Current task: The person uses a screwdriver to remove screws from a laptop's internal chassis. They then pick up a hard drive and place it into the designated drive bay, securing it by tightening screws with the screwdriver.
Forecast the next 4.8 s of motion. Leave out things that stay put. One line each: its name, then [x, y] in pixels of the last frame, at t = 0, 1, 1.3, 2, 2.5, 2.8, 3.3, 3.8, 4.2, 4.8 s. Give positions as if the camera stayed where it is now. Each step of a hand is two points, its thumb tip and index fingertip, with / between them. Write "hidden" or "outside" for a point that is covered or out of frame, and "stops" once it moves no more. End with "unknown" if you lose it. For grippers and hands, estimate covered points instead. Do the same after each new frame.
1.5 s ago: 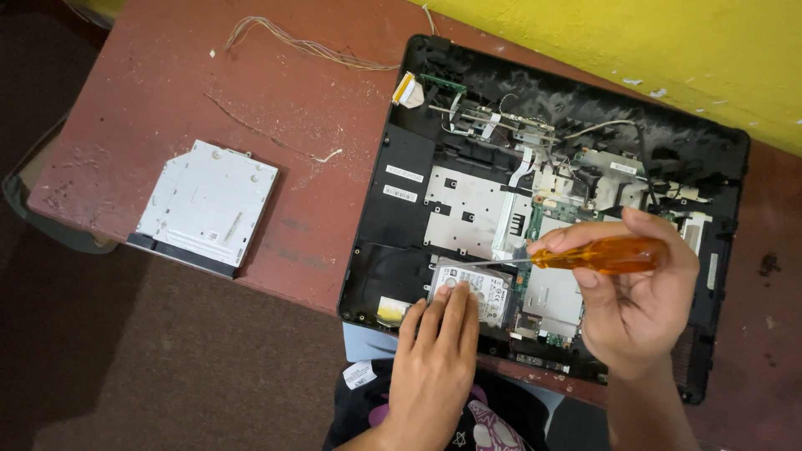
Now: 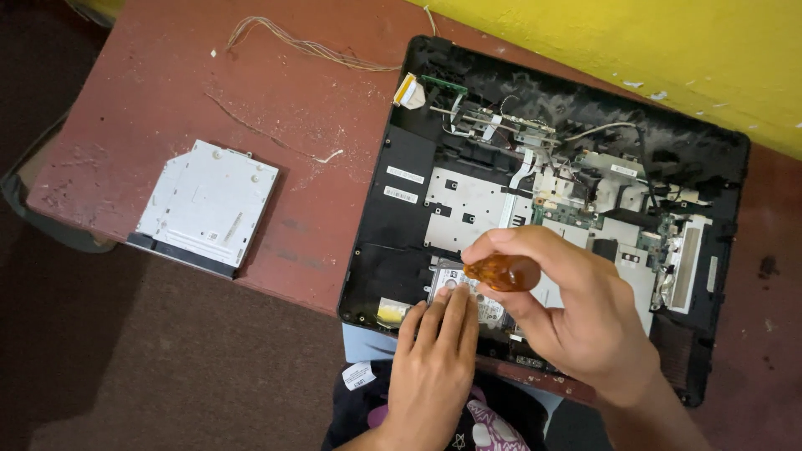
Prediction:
orange-handled screwdriver: [491, 271] [508, 272] [496, 285] [480, 287] [471, 282] [465, 293] [476, 297] [492, 283] [493, 294] [481, 282]
left hand: [466, 326]/[472, 298] [465, 325]/[473, 297] [466, 325]/[471, 302] [466, 324]/[469, 299] [464, 327]/[469, 300] [463, 332]/[469, 308] [467, 327]/[472, 304] [467, 323]/[474, 301] [477, 323]/[480, 310] [472, 349]/[470, 320]
right hand: [502, 289]/[493, 239] [504, 289]/[531, 225] [474, 301]/[530, 251] [458, 295]/[491, 277] [458, 290]/[456, 272] [438, 303]/[460, 272] [447, 295]/[470, 277] [495, 294]/[503, 242] [479, 305]/[495, 267] [485, 288]/[480, 236]

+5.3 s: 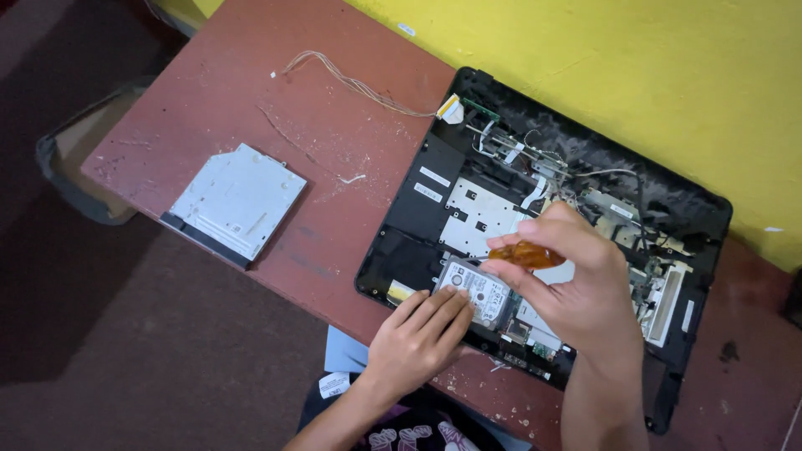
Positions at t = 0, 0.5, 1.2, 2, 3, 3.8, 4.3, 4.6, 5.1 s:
orange-handled screwdriver: [505, 254] [509, 251] [514, 249] [523, 243] [519, 262] [499, 258] [509, 255] [502, 251] [508, 248]
left hand: [487, 347]/[471, 308] [483, 346]/[473, 309] [485, 347]/[474, 311] [481, 352]/[472, 312] [483, 359]/[469, 319] [477, 350]/[463, 316] [470, 344]/[460, 316] stops
right hand: [490, 269]/[515, 226] [512, 261]/[517, 213] [518, 256]/[523, 210] [523, 248]/[542, 203] [503, 268]/[532, 224] [467, 265]/[505, 219] [497, 260]/[496, 241] [478, 258]/[496, 241] [475, 255]/[509, 238]

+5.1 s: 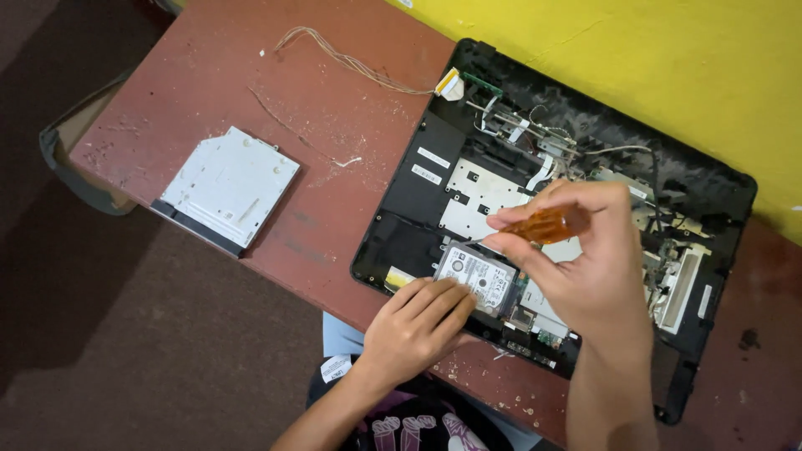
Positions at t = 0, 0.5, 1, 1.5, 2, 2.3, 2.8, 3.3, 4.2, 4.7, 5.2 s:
orange-handled screwdriver: [520, 229] [506, 245] [498, 248] [486, 249] [490, 246] [488, 240] [479, 239] [470, 243] [493, 223] [484, 240] [488, 243]
right hand: [484, 237]/[522, 218] [493, 250]/[478, 237] [469, 255]/[493, 248] [456, 256]/[480, 236] [484, 257]/[464, 221] [460, 246]/[480, 234] [484, 251]/[482, 211] [452, 245]/[460, 214] [510, 226]/[495, 188] [481, 244]/[482, 206] [453, 250]/[490, 227]

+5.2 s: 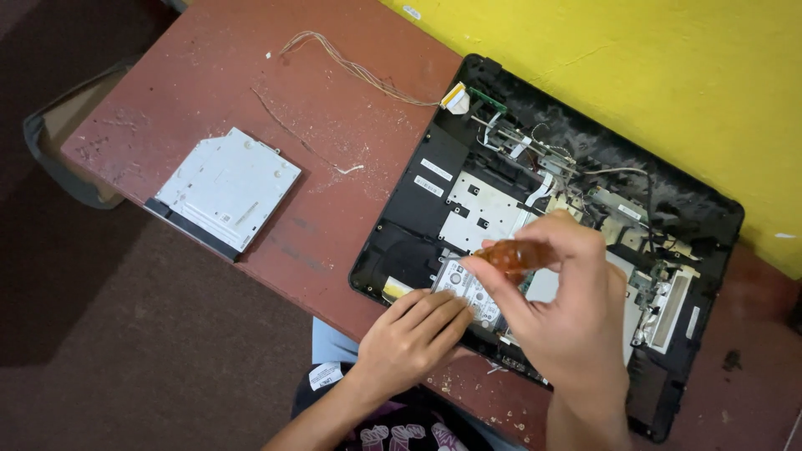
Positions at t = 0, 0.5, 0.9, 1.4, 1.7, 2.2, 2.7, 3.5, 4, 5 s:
orange-handled screwdriver: [499, 256] [495, 258] [498, 254] [504, 255] [516, 269] outside outside outside outside outside
left hand: [481, 345]/[469, 310] [480, 347]/[469, 312] [478, 346]/[468, 313] [479, 349]/[469, 314] [483, 353]/[474, 313] [487, 358]/[483, 321] [421, 345]/[431, 303] [413, 347]/[421, 299] [448, 359]/[458, 310] [495, 383]/[500, 356]
right hand: [463, 261]/[502, 240] [490, 271]/[502, 230] [479, 260]/[504, 221] [470, 265]/[505, 240] [484, 275]/[528, 251] outside outside outside outside outside

